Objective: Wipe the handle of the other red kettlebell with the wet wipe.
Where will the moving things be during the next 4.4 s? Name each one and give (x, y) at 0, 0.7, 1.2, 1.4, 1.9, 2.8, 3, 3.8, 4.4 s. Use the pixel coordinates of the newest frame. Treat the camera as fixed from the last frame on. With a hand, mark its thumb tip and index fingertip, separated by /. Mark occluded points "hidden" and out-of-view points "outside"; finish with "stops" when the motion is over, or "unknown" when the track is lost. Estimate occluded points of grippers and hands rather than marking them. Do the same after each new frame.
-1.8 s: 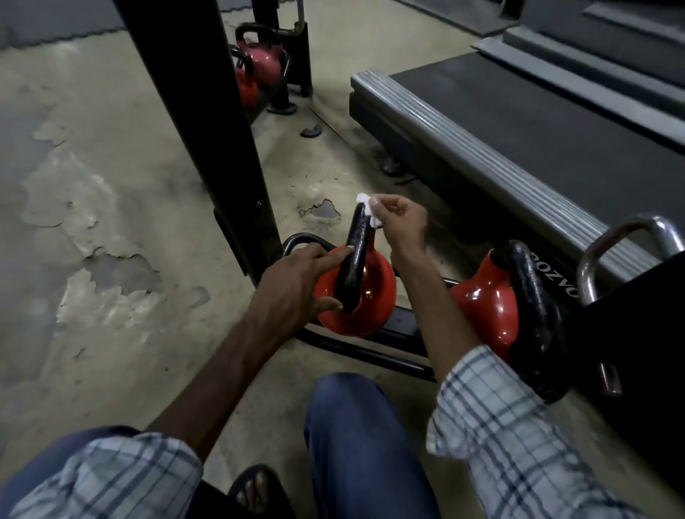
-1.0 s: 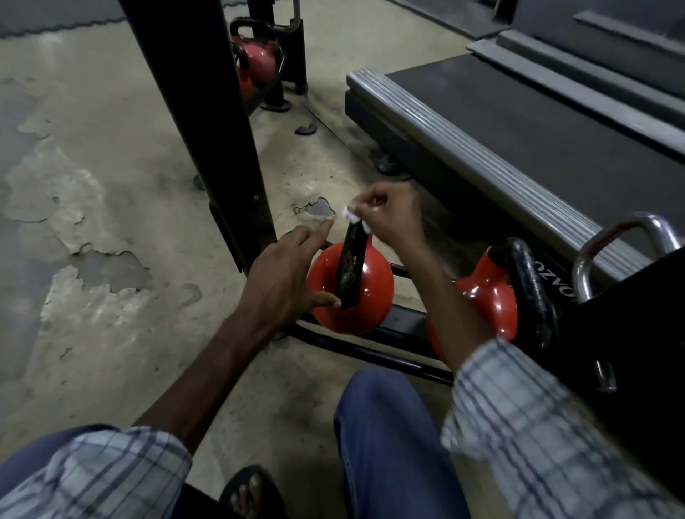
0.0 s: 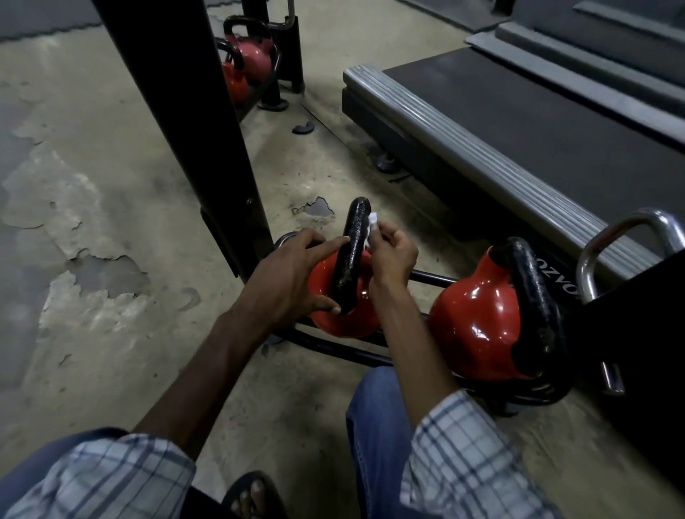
white wet wipe: (372, 225) (349, 202) (357, 218) (356, 230) (343, 241) (367, 190) (372, 209) (359, 297) (366, 275)
left hand: (337, 312)/(346, 231) (339, 311)/(344, 233) (339, 309)/(316, 236) (339, 310)/(316, 238) (343, 308)/(309, 231) (341, 312)/(327, 221) (340, 313)/(333, 221) (328, 318)/(345, 228) (335, 313)/(349, 225)
right hand: (369, 219)/(369, 224) (345, 197)/(351, 189) (347, 210)/(344, 210) (347, 223)/(340, 219) (336, 237)/(338, 233) (369, 204)/(364, 204) (368, 204)/(370, 212) (363, 297)/(362, 285) (353, 272)/(341, 268)

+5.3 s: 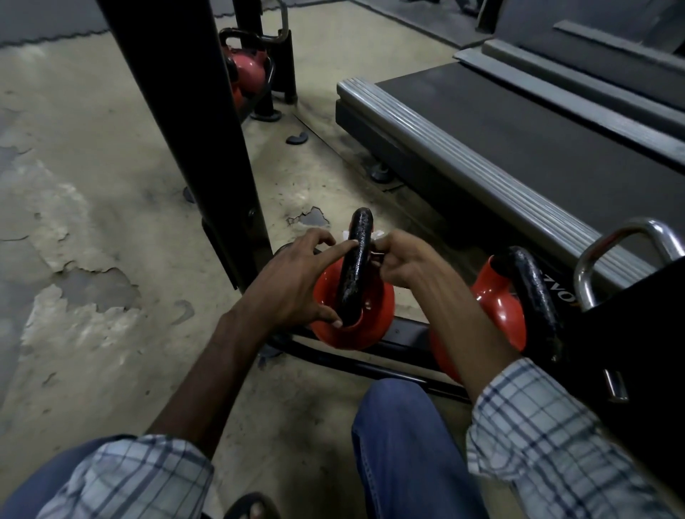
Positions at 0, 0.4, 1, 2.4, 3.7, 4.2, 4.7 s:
white wet wipe: (376, 237) (380, 220) (366, 201) (330, 304) (530, 265) (513, 264) (500, 279)
left hand: (340, 325)/(355, 237) (341, 325)/(354, 236) (340, 324)/(354, 235) (347, 312)/(352, 240) (462, 346)/(460, 271) (535, 387)/(530, 314) (539, 383)/(529, 315)
right hand: (371, 254)/(357, 244) (371, 230)/(374, 227) (374, 210)/(374, 192) (332, 311)/(336, 306) (547, 266)/(543, 253) (519, 260)/(516, 251) (506, 257)/(505, 256)

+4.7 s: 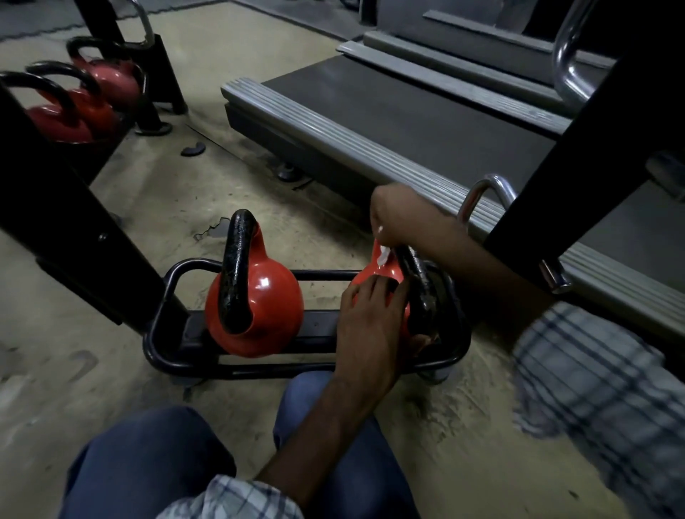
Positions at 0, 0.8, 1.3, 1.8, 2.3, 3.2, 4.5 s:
white wet wipe: (382, 253) (416, 305) (437, 298) (424, 325) (445, 307) (435, 275) (411, 269)
left hand: (425, 339)/(405, 280) (423, 326)/(393, 253) (422, 349)/(408, 261) (401, 352)/(406, 263) (421, 365)/(411, 261) (422, 342)/(410, 261) (425, 341)/(385, 250)
right hand: (383, 231)/(381, 230) (418, 307)/(418, 307) (448, 298)/(442, 287) (423, 329)/(428, 302) (441, 309)/(444, 294) (431, 276)/(436, 264) (404, 271)/(405, 267)

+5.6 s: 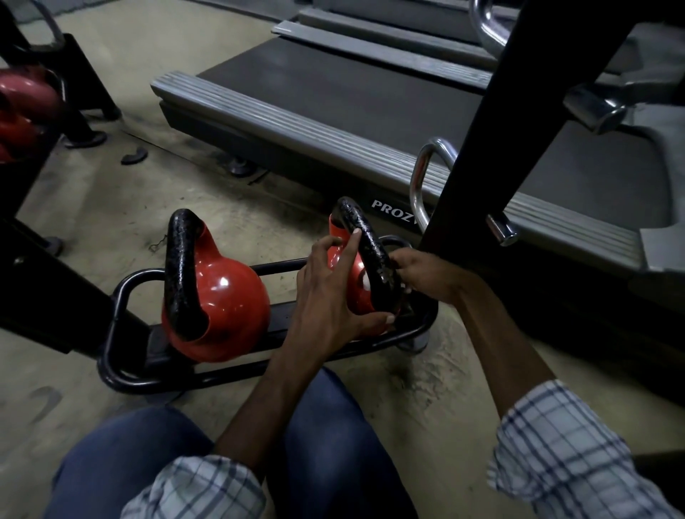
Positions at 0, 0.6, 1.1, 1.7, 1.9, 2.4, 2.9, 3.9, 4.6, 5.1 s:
white wet wipe: (407, 288) (397, 265) (343, 194) (334, 214) (359, 247) (342, 218) (335, 199) (350, 193) (374, 286) (410, 287)
left hand: (390, 321)/(357, 232) (385, 314)/(354, 230) (387, 314)/(356, 229) (389, 312)/(329, 231) (389, 310)/(326, 228) (392, 311)/(322, 221) (387, 310)/(329, 224) (388, 312)/(332, 223) (381, 327)/(346, 225) (395, 315)/(349, 223)
right hand: (378, 281)/(370, 284) (402, 266)/(395, 265) (342, 193)/(343, 198) (328, 209)/(333, 207) (355, 255)/(356, 251) (341, 222)/(339, 216) (340, 199)/(334, 198) (352, 202)/(352, 191) (380, 285)/(384, 285) (399, 291)/(396, 272)

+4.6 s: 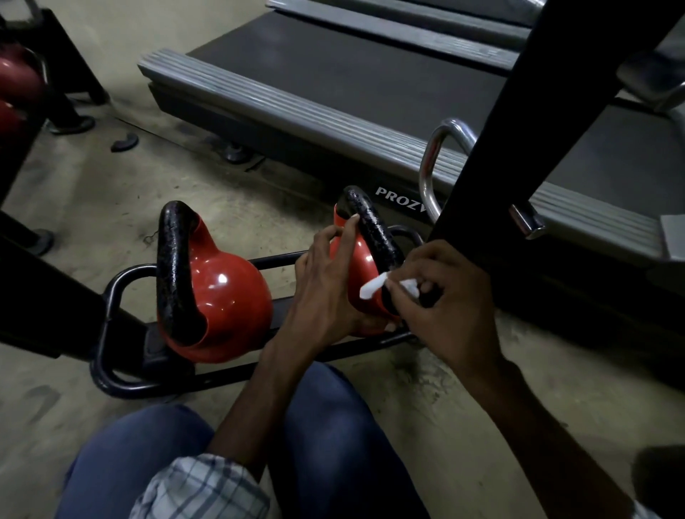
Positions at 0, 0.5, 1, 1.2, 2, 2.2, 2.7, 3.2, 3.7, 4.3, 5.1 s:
white wet wipe: (386, 285) (424, 284) (415, 283) (390, 247) (328, 190) (347, 179) (384, 246) (412, 301) (401, 300) (389, 300) (348, 185)
left hand: (394, 328)/(354, 217) (409, 316)/(358, 214) (403, 306)/(354, 214) (406, 306)/(353, 215) (404, 303)/(318, 210) (404, 302)/(321, 210) (398, 327)/(360, 216) (391, 330)/(360, 215) (410, 321)/(361, 213) (386, 325)/(359, 213) (399, 305)/(358, 208)
right hand: (393, 283)/(398, 283) (411, 288)/(409, 267) (422, 279)/(412, 271) (393, 245)/(394, 235) (339, 185)/(341, 185) (363, 191)/(352, 186) (379, 255)/(379, 245) (409, 309)/(408, 300) (396, 272)/(382, 263) (391, 310)/(396, 306) (348, 196)/(352, 193)

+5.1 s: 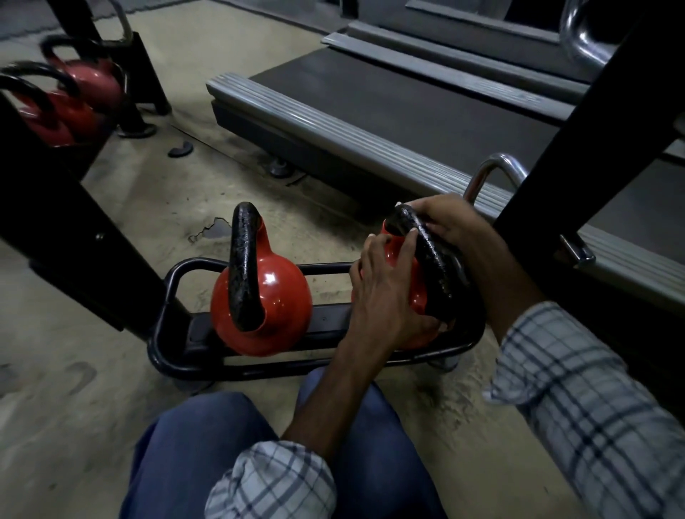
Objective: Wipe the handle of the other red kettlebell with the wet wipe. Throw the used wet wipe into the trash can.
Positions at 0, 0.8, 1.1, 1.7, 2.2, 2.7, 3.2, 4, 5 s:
white wet wipe: (399, 204) (420, 242) (398, 202) (454, 303) (541, 291) hidden hidden hidden outside
left hand: (444, 318)/(415, 224) (444, 320)/(384, 228) (446, 320)/(409, 225) (446, 327)/(414, 230) (497, 313)/(473, 224) unknown
right hand: (399, 214)/(402, 212) (414, 249)/(406, 249) (407, 205)/(404, 204) (451, 309)/(460, 297) (554, 295)/(558, 285) unknown

